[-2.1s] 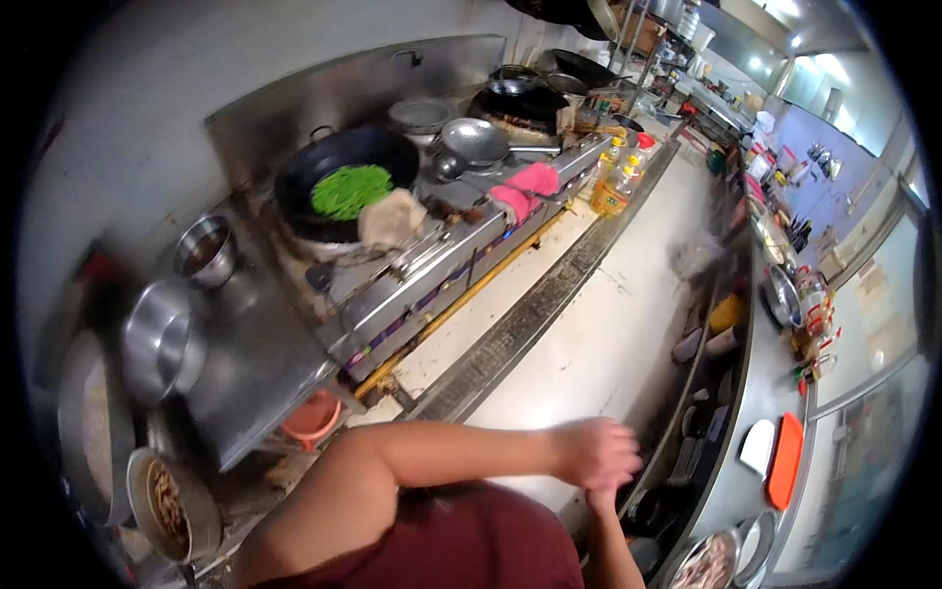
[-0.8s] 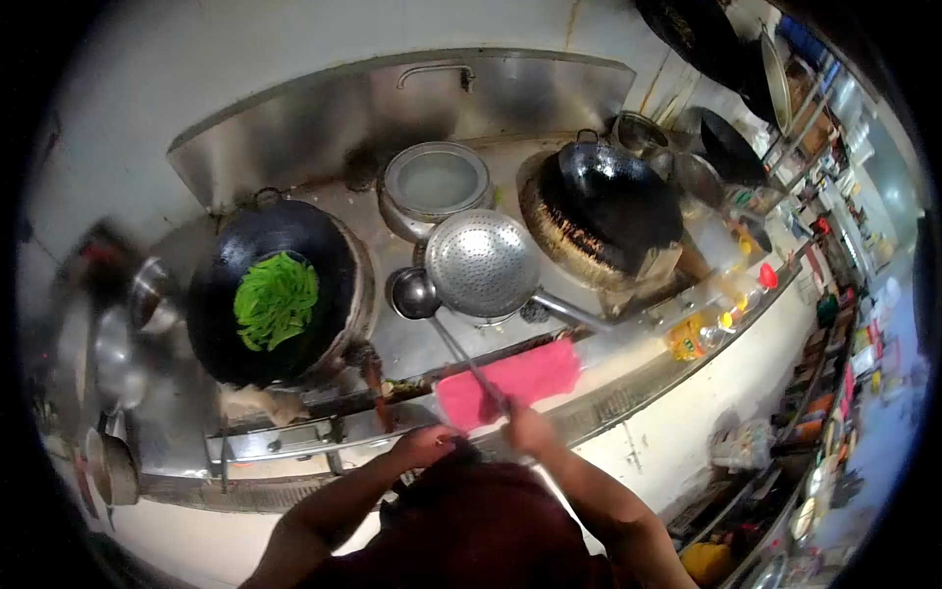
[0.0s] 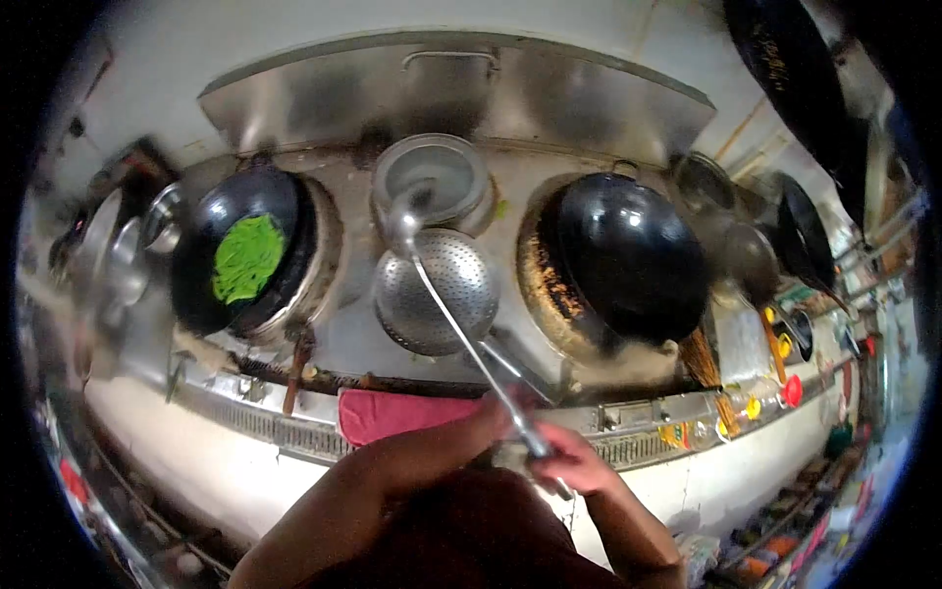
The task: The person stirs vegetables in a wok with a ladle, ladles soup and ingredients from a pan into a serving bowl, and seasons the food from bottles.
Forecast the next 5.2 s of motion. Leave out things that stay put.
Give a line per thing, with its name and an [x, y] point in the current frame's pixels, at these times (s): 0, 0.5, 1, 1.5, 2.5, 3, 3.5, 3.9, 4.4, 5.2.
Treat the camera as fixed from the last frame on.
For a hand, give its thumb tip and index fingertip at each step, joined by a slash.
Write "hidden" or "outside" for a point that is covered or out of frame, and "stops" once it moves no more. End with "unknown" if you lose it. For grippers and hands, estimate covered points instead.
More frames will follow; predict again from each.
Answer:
long-handled steel ladle: [446, 312] [457, 311] [466, 316] [410, 312] [267, 287] [280, 240] [230, 313] [234, 289] [240, 271] [234, 282]
perforated steel skimmer: [440, 297] [435, 305] [390, 317] [370, 293] [360, 292] stops
beige cloth: [206, 355] [206, 355] [206, 355] [206, 355] [206, 355] [206, 355] [206, 355] [206, 355] [201, 341] [167, 355]
left hand: [518, 379]/[527, 391] [519, 382]/[528, 386] [400, 425]/[399, 430] [359, 392]/[365, 398] [246, 475]/[247, 478] [227, 450]/[227, 447] [221, 454]/[220, 453] [206, 426]/[209, 426] [199, 356]/[206, 361] [145, 337]/[149, 322]
right hand: [533, 467]/[517, 434] [556, 461]/[541, 429] [545, 454]/[530, 422] [442, 465]/[433, 428] [266, 372]/[266, 344] [247, 334]/[249, 303] [184, 356]/[189, 345] [189, 377]/[201, 349] [219, 388]/[210, 352] [211, 399]/[210, 367]

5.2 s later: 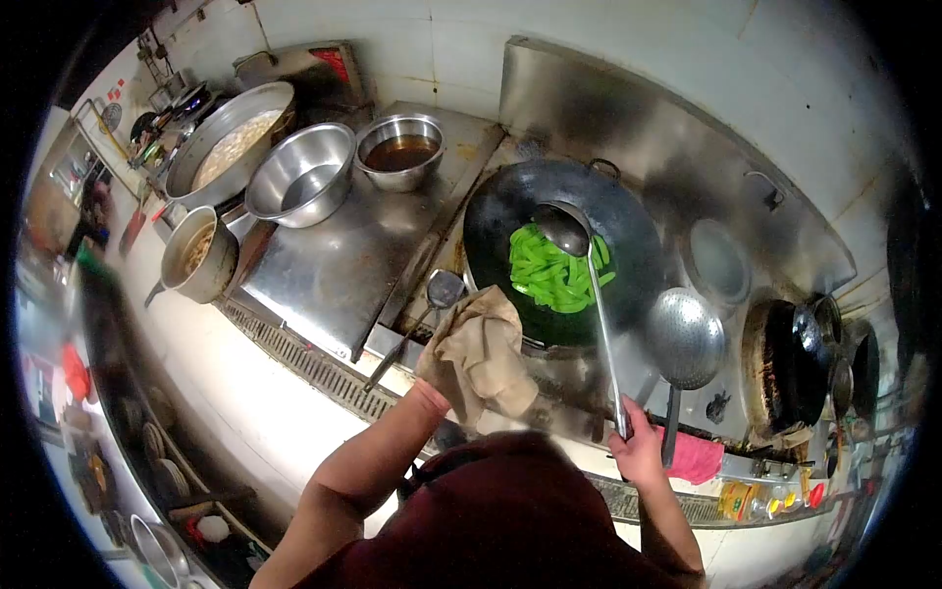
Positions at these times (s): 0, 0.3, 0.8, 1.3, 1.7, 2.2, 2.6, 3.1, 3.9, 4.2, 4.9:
long-handled steel ladle: [598, 294] [535, 296] [500, 291] [503, 241] [497, 212] [475, 230] [537, 225] [656, 261] [658, 282] [662, 285] [639, 291]
beige cloth: [480, 353] [492, 320] [518, 287] [554, 333] [555, 309] [516, 280] [517, 326] [518, 333] [521, 357] [528, 345] [524, 342]
left hand: [450, 319]/[478, 303] [455, 277]/[488, 267] [480, 244]/[516, 245] [541, 298]/[547, 296] [558, 305]/[541, 288] [514, 255]/[509, 244] [487, 297]/[511, 290] [536, 354]/[525, 324] [540, 356]/[533, 342] [535, 362]/[550, 334] [535, 368]/[541, 341]
right hand: [613, 434]/[628, 398] [594, 456]/[593, 409] [560, 454]/[558, 440] [551, 421]/[551, 416] [551, 400]/[560, 389] [547, 408]/[564, 392] [568, 414]/[574, 409] [623, 424]/[629, 420] [628, 434]/[634, 432] stops

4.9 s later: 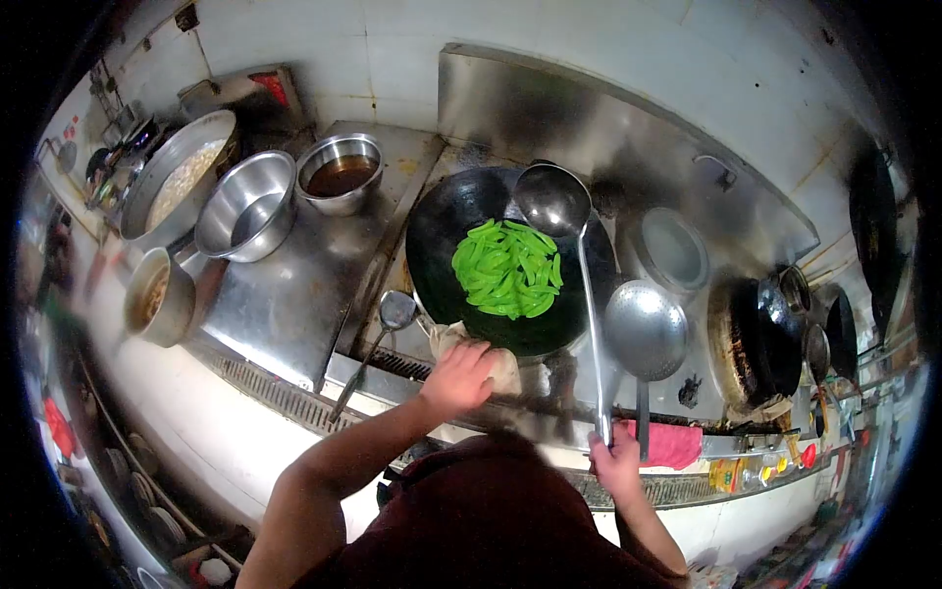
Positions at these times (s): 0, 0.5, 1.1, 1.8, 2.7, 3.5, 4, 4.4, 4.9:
long-handled steel ladle: [589, 294] [529, 325] [522, 317] [541, 309] [550, 320] [567, 281] [554, 306] [554, 333] [555, 304]
left hand: [491, 384]/[493, 357] [396, 447]/[387, 439] [387, 463]/[380, 461] [382, 471]/[375, 474] [386, 477]/[379, 476] [386, 475]/[380, 475] [390, 474]/[382, 471] [391, 483]/[382, 482] [390, 475]/[383, 473]
right hand: [591, 438]/[596, 439] [570, 428]/[566, 393] [551, 409]/[552, 376] [571, 414]/[574, 375] [579, 385]/[566, 363] [592, 405]/[595, 362] [573, 402]/[579, 366] [590, 402]/[572, 384] [602, 403]/[583, 376]

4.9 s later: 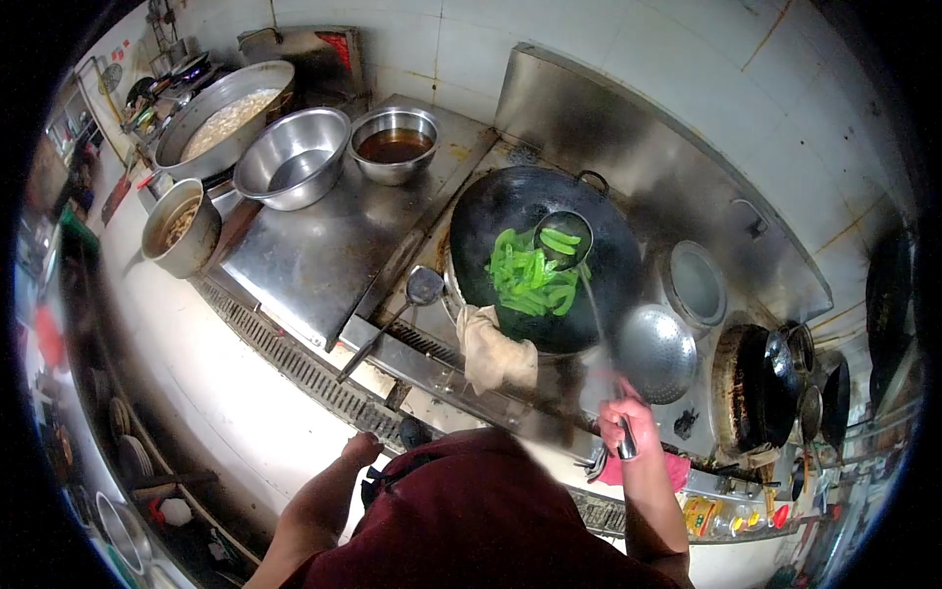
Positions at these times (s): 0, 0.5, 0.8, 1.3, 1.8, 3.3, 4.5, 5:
long-handled steel ladle: [592, 303] [556, 326] [588, 298] [582, 328] [611, 293] [601, 296] [568, 316] [572, 327]
right hand: [618, 405]/[604, 377] [585, 431]/[589, 391] [591, 403]/[602, 368] [613, 382]/[595, 366] [623, 398]/[617, 364] [598, 376]/[607, 348] [582, 410]/[591, 373] [595, 389]/[582, 368]

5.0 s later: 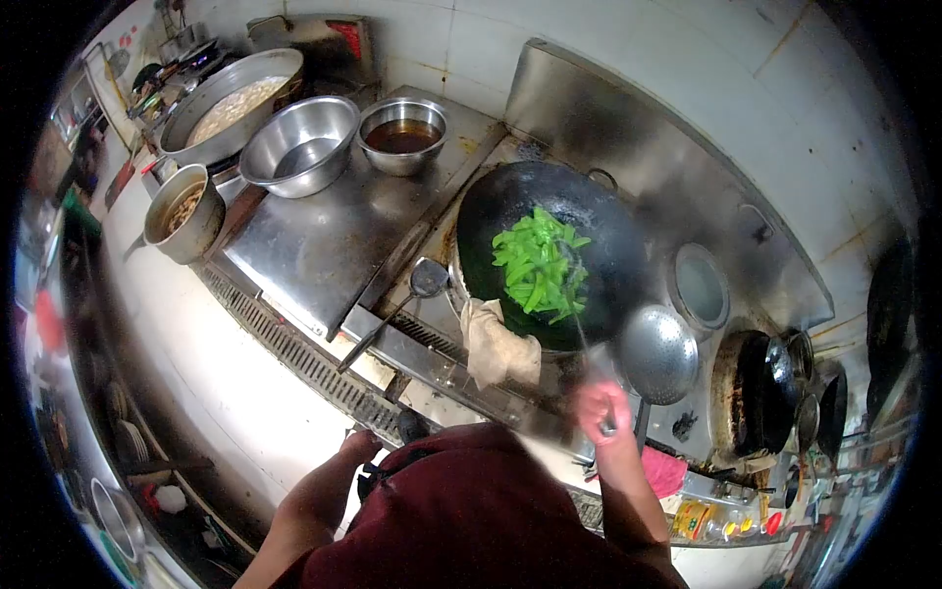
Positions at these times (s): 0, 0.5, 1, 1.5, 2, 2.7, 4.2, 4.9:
long-handled steel ladle: [577, 324] [600, 290] [572, 308] [581, 305] [590, 309] [571, 321] [577, 308] [578, 306]
right hand: [597, 388]/[586, 366] [597, 403]/[607, 360] [578, 405]/[588, 367] [592, 369]/[591, 343] [624, 396]/[605, 367] [589, 420]/[597, 380] [562, 414]/[583, 378] [564, 413]/[584, 378]

